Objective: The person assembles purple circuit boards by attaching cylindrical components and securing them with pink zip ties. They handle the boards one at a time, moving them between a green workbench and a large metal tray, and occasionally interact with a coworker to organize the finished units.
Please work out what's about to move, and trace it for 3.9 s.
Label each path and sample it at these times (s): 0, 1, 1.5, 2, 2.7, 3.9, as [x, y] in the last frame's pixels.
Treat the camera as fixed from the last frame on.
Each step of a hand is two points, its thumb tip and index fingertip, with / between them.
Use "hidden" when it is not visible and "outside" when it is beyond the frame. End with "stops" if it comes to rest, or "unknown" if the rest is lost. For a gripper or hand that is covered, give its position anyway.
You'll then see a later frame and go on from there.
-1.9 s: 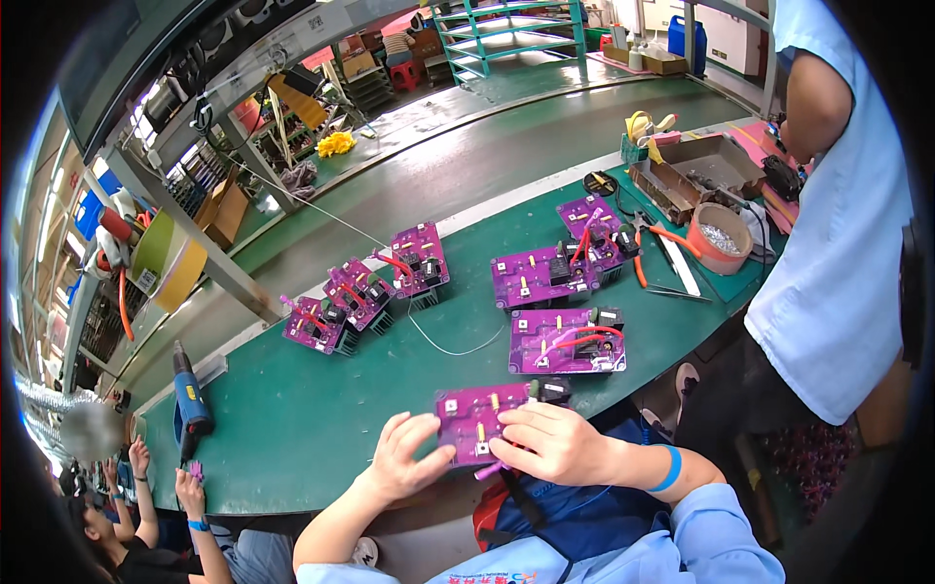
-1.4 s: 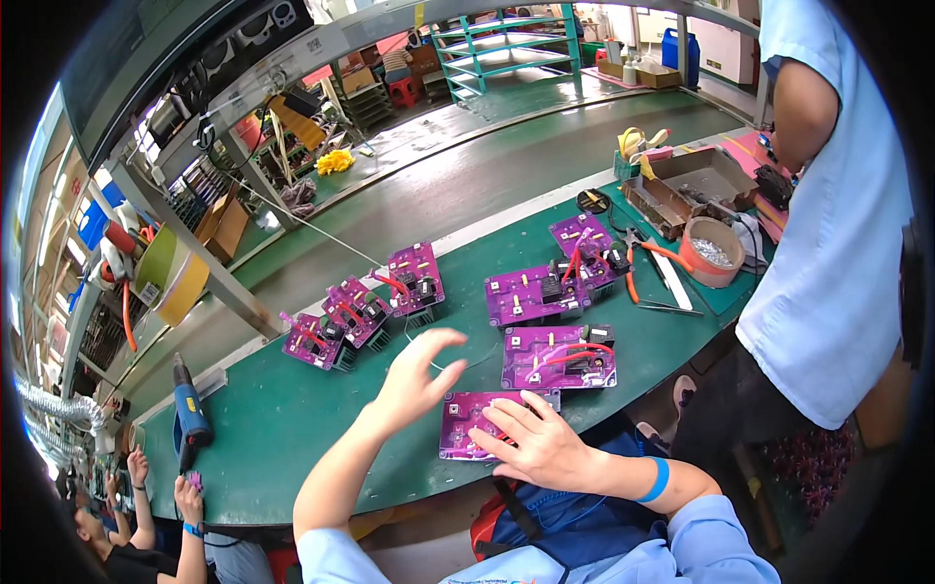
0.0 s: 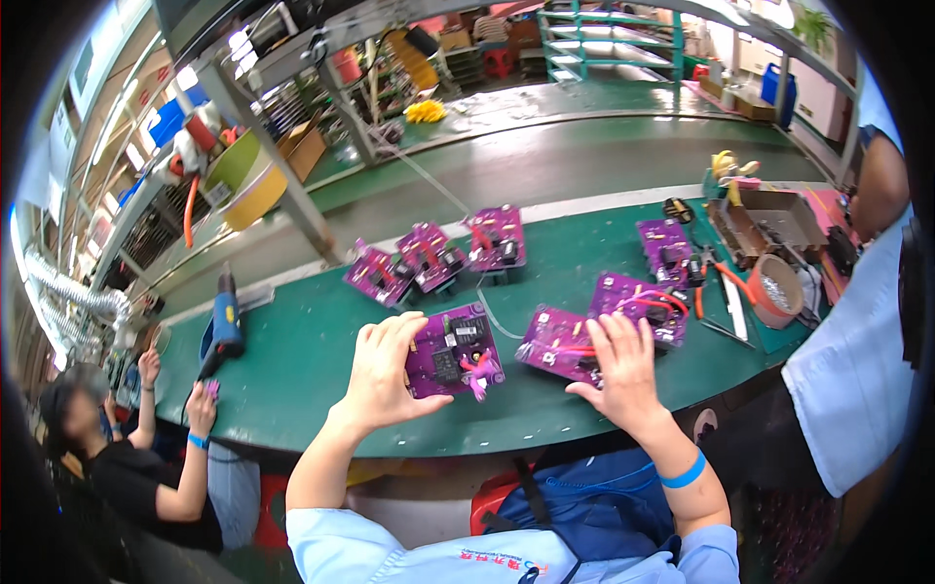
purple circuit board with red wires: [451, 350] [427, 403] [426, 399] [433, 396] [444, 389] [453, 398]
left hand: [441, 395]/[427, 319] [424, 448]/[401, 386] [299, 392]/[307, 381] [461, 435]/[443, 361] [453, 431]/[444, 391] [481, 471]/[479, 427]
right hand: [572, 386]/[593, 326] [461, 386]/[461, 376] [463, 385]/[461, 376] [464, 386]/[466, 376] [437, 390]/[434, 381] [473, 427]/[473, 387]

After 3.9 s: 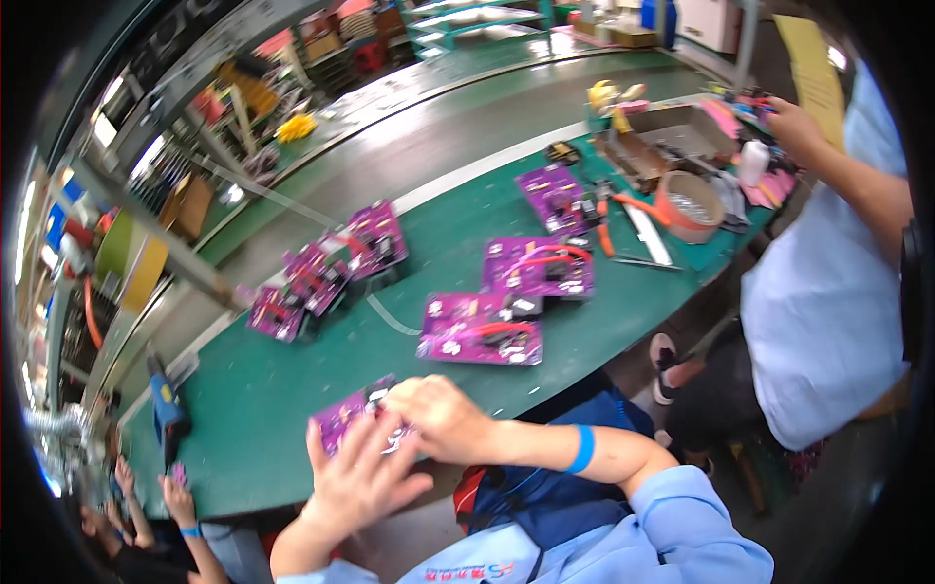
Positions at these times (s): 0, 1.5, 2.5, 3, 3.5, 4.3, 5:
purple circuit board with red wires: [481, 328] [481, 328] [481, 328] [481, 328] [481, 328] [481, 328] [529, 264]
purple circuit board with red wires: [365, 419] [358, 430] [353, 408] [353, 411] [398, 417] [472, 387] [526, 324]
purple circuit board with red wires: [558, 200] [558, 200] [558, 200] [558, 200] [558, 200] [551, 195] [537, 128]
left hand: [425, 480]/[402, 439] [342, 463]/[343, 410] [331, 392]/[351, 386] [309, 382]/[337, 382] [378, 453]/[363, 405] [455, 422]/[474, 363] [514, 354]/[525, 301]
right hand: [403, 437]/[387, 399] [397, 374]/[400, 372] [400, 351]/[406, 372] [395, 396]/[393, 378] [471, 433]/[448, 421] [557, 198]/[562, 199] [559, 100]/[565, 103]

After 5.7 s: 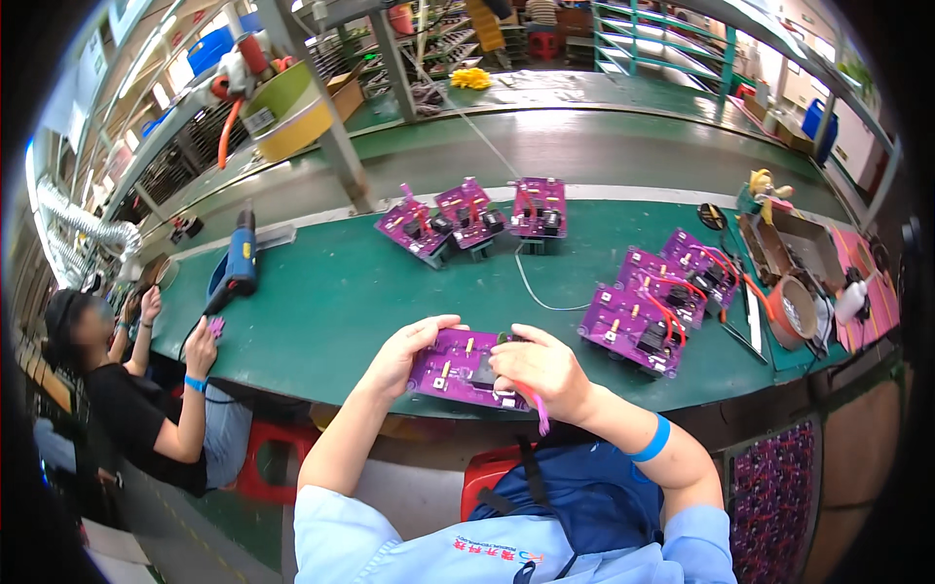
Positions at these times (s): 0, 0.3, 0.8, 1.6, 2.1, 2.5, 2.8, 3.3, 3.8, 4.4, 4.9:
purple circuit board with red wires: [472, 369] [466, 365] [470, 361] [468, 387] [469, 386] [468, 357] [464, 361] [469, 359] [470, 376] [472, 340] [474, 323]
left hand: [432, 321]/[454, 317] [438, 333]/[432, 297] [505, 405]/[507, 322] [514, 417]/[494, 356] [512, 416]/[496, 351] [500, 395]/[491, 315] [536, 516]/[549, 498] [462, 402]/[474, 330] [463, 354]/[469, 338] [472, 313]/[474, 328] [458, 308]/[460, 309]
right hand: [499, 384]/[502, 368] [518, 375]/[514, 364] [520, 348]/[531, 345] [517, 434]/[532, 411] [518, 429]/[531, 435] [528, 410]/[537, 402] [526, 395]/[528, 379] [524, 390]/[523, 378] [520, 348]/[523, 342] [536, 352]/[533, 330] [538, 352]/[532, 333]

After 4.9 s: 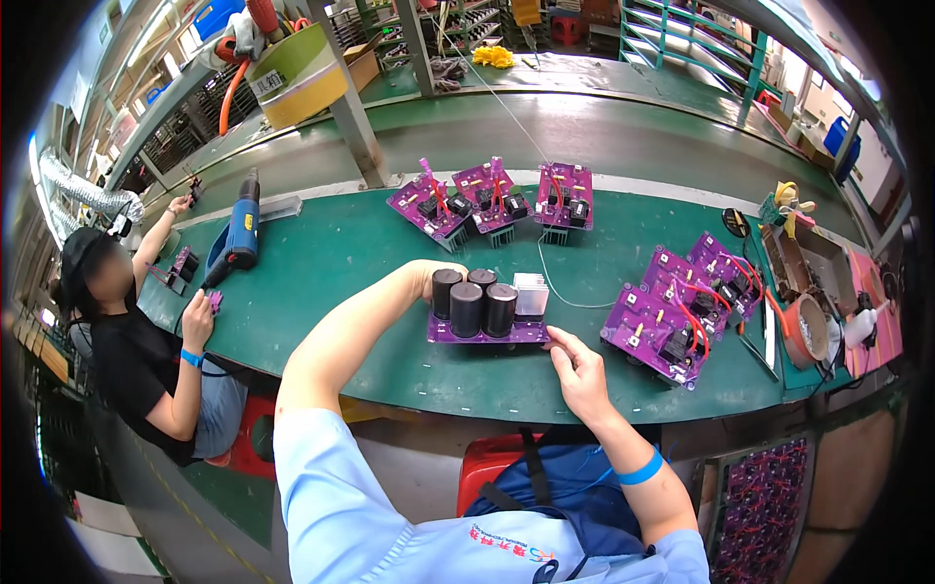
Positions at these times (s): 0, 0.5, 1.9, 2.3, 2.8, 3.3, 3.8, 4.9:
purple circuit board with red wires: [488, 311] [483, 318] [715, 369] [744, 186] [709, 221] [709, 208] [715, 214] [715, 214]
purple circuit board with red wires: [564, 197] [564, 197] [564, 197] [564, 197] [564, 197] [564, 197] [564, 197] [487, 320]
left hand: [471, 293]/[473, 294] [465, 304]/[475, 305] [588, 303]/[586, 281] [556, 262]/[548, 239] [541, 302]/[524, 317] [302, 309]/[289, 298] [546, 192]/[529, 167] [515, 318]/[510, 290]
right hand: [554, 349]/[549, 328] [552, 345]/[544, 330] [726, 442]/[748, 335] [739, 223]/[757, 172] [709, 246]/[716, 206] [712, 230]/[717, 200] [546, 413]/[545, 391] [561, 391]/[564, 381]

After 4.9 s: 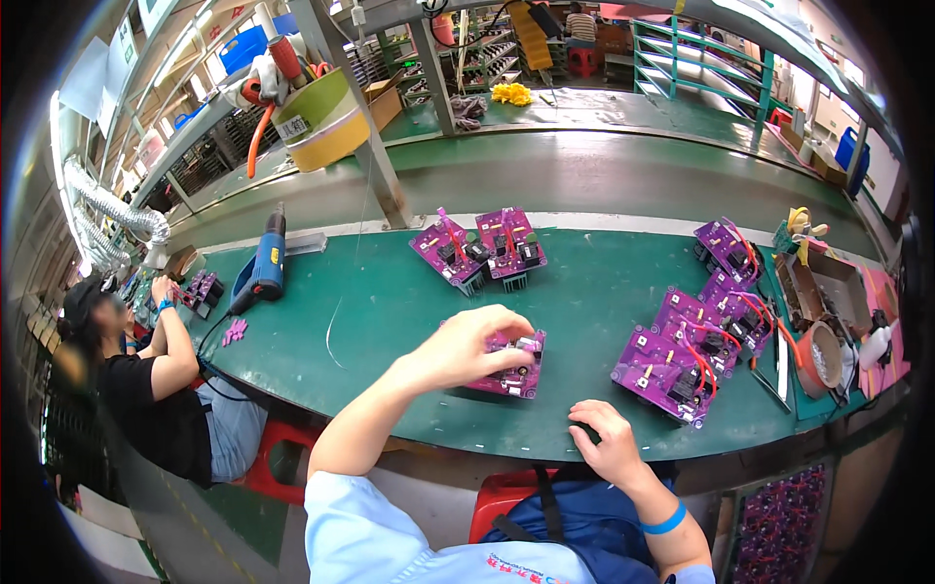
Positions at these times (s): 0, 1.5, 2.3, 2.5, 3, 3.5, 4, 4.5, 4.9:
purple circuit board with red wires: [501, 362] [500, 384] [500, 370] [501, 369] [499, 370] [499, 371] [503, 369] [514, 372] [506, 374]
left hand: [527, 361]/[524, 334] [502, 430]/[511, 346] [466, 332]/[471, 313] [468, 368]/[471, 333] [460, 365]/[468, 338] [462, 367]/[467, 332] [517, 408]/[528, 337] [520, 383]/[515, 335] [519, 417]/[553, 347]
right hand: [573, 429]/[576, 420] [521, 424]/[522, 414] [551, 376]/[551, 365] [551, 376]/[551, 365] [551, 375]/[552, 368] [551, 373]/[553, 368] [546, 371]/[552, 364] [544, 389]/[560, 351] [541, 414]/[563, 347]

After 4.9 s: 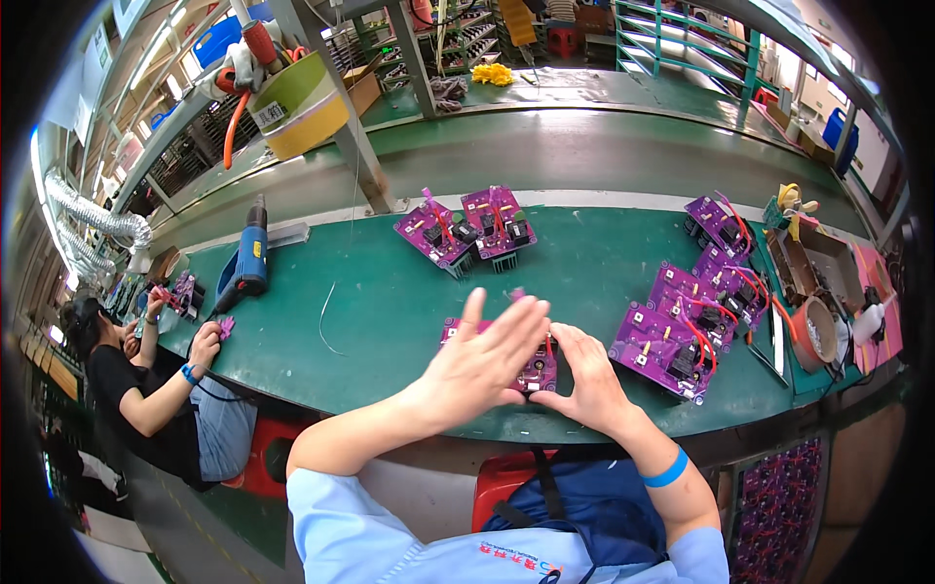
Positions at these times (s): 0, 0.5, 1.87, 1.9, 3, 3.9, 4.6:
purple circuit board with red wires: [500, 358] [494, 367] [480, 346] [480, 347] [605, 222] stops
purple circuit board with red wires: [498, 222] [498, 222] [498, 222] [498, 222] [498, 222] [526, 273] [542, 376]
left hand: [515, 401]/[546, 328] [481, 367]/[492, 334] [480, 335]/[487, 341] [473, 340]/[484, 341] [602, 244]/[608, 209] [519, 262]/[506, 259] [539, 350]/[541, 331]
right hand: [537, 397]/[556, 327] [540, 372]/[547, 332] [546, 377]/[551, 348] [542, 382]/[548, 356] [515, 407]/[526, 399] [552, 382]/[566, 359] [586, 401]/[588, 371]

